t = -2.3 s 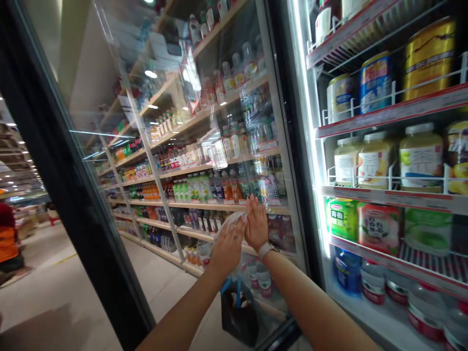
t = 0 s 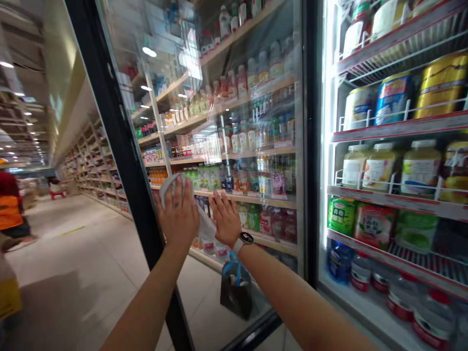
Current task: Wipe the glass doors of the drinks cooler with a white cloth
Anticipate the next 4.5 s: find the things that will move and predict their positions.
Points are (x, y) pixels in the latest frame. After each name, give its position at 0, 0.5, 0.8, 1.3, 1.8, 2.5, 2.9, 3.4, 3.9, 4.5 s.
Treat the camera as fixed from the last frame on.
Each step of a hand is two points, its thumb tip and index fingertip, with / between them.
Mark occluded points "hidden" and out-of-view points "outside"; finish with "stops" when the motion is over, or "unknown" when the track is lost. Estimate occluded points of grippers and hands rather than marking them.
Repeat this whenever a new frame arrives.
white cloth: (181, 199) (195, 258) (189, 212) (200, 252) (200, 211) (202, 224) (195, 210) (244, 229) (218, 168) (218, 218)
left hand: (196, 203)/(189, 181) (201, 265)/(204, 247) (200, 218)/(199, 197) (208, 252)/(212, 236) (216, 220)/(212, 198) (212, 243)/(192, 214) (205, 236)/(189, 207) (214, 229)/(198, 205) (214, 231)/(196, 207) unknown
right hand: (212, 220)/(208, 199) (212, 222)/(209, 201) (213, 222)/(209, 201) (212, 223)/(210, 202) (216, 226)/(211, 205) (208, 250)/(204, 221) (197, 227)/(186, 208) (226, 252)/(235, 227) (210, 193)/(208, 171) (216, 239)/(206, 225)

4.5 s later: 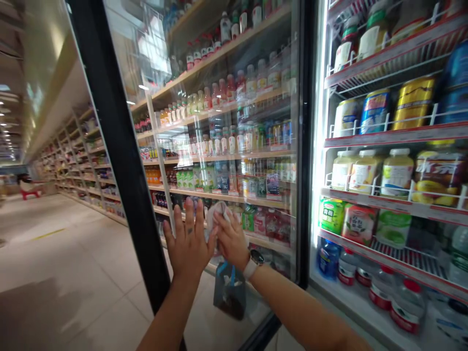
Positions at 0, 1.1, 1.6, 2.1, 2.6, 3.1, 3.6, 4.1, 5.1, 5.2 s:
white cloth: (219, 216) (217, 194) (225, 211) (235, 240) (256, 187) (264, 227) (267, 197) (271, 186) (282, 179) (283, 180)
right hand: (216, 237)/(207, 223) (214, 215)/(203, 199) (225, 229)/(212, 217) (235, 257)/(225, 242) (250, 201)/(248, 184) (258, 242)/(256, 227) (260, 211)/(262, 196) (265, 196)/(267, 181) (275, 189)/(278, 175) (277, 189)/(280, 175)

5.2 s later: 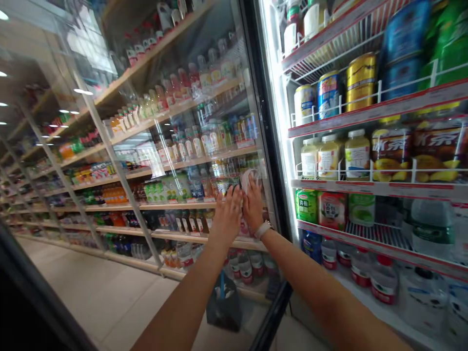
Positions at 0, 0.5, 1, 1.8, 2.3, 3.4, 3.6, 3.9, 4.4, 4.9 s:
white cloth: (249, 181) (259, 207) (268, 210) (274, 211) (261, 201) (218, 241) (209, 273) (175, 181) (179, 282) (151, 196)
left hand: (242, 212)/(243, 192) (242, 213)/(244, 191) (243, 213)/(243, 191) (242, 213)/(243, 192) (242, 213)/(242, 192) (177, 256)/(157, 223) (173, 249)/(153, 221) (169, 245)/(154, 218) (169, 242)/(153, 215) (169, 244)/(147, 219)
right hand: (244, 193)/(245, 177) (253, 219)/(256, 203) (263, 220)/(268, 205) (270, 220)/(275, 206) (253, 207)/(256, 193) (210, 262)/(196, 246) (207, 293)/(185, 295) (173, 206)/(160, 186) (193, 286)/(170, 296) (159, 215)/(133, 202)

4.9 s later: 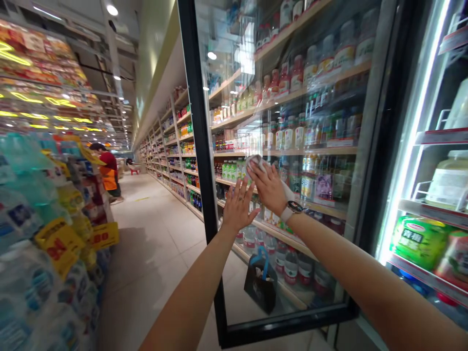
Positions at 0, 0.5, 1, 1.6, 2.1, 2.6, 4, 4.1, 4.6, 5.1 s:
white cloth: (256, 168) (256, 228) (256, 223) (288, 159) (277, 239) (300, 186) (304, 209) (306, 188) (303, 220) (310, 185)
left hand: (258, 207)/(252, 183) (259, 208)/(255, 184) (260, 209)/(257, 185) (262, 209)/(259, 185) (293, 205)/(296, 181) stops
right hand: (257, 184)/(246, 169) (260, 237)/(247, 239) (258, 235)/(244, 230) (288, 174)/(276, 159) (277, 244)/(263, 239) (298, 198)/(284, 192) (300, 220)/(295, 206) (301, 201)/(298, 186) (296, 233)/(295, 219) (303, 200)/(304, 182)

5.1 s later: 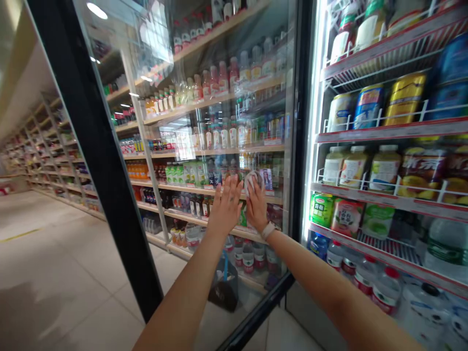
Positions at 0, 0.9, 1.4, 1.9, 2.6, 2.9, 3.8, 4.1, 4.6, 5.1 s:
white cloth: (253, 183) (254, 212) (252, 176) (248, 205) (251, 213) (251, 174) (255, 183) (254, 218) (256, 195) (256, 182)
right hand: (249, 198)/(247, 181) (249, 225)/(247, 210) (247, 190)/(246, 172) (245, 218)/(242, 203) (249, 228)/(243, 214) (246, 188)/(245, 171) (247, 199)/(249, 181) (248, 231)/(246, 216) (249, 210)/(250, 194) (249, 196)/(250, 180)

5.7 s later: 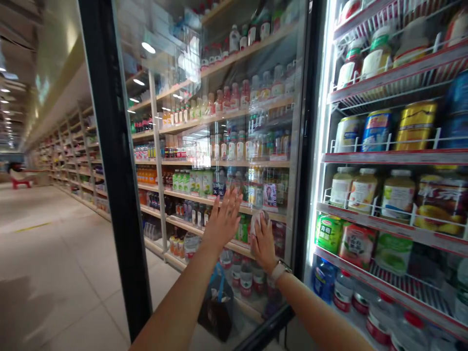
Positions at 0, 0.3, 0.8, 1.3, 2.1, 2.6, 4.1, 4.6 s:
white cloth: (260, 222) (262, 193) (257, 215) (257, 232) (254, 230) (265, 190) (278, 198) (277, 228)
right hand: (252, 235)/(253, 219) (253, 205)/(257, 189) (250, 228)/(251, 212) (249, 246)/(252, 231) (247, 245)/(248, 229) (257, 201)/(261, 185) (270, 207)/(275, 192) (268, 237)/(274, 223)

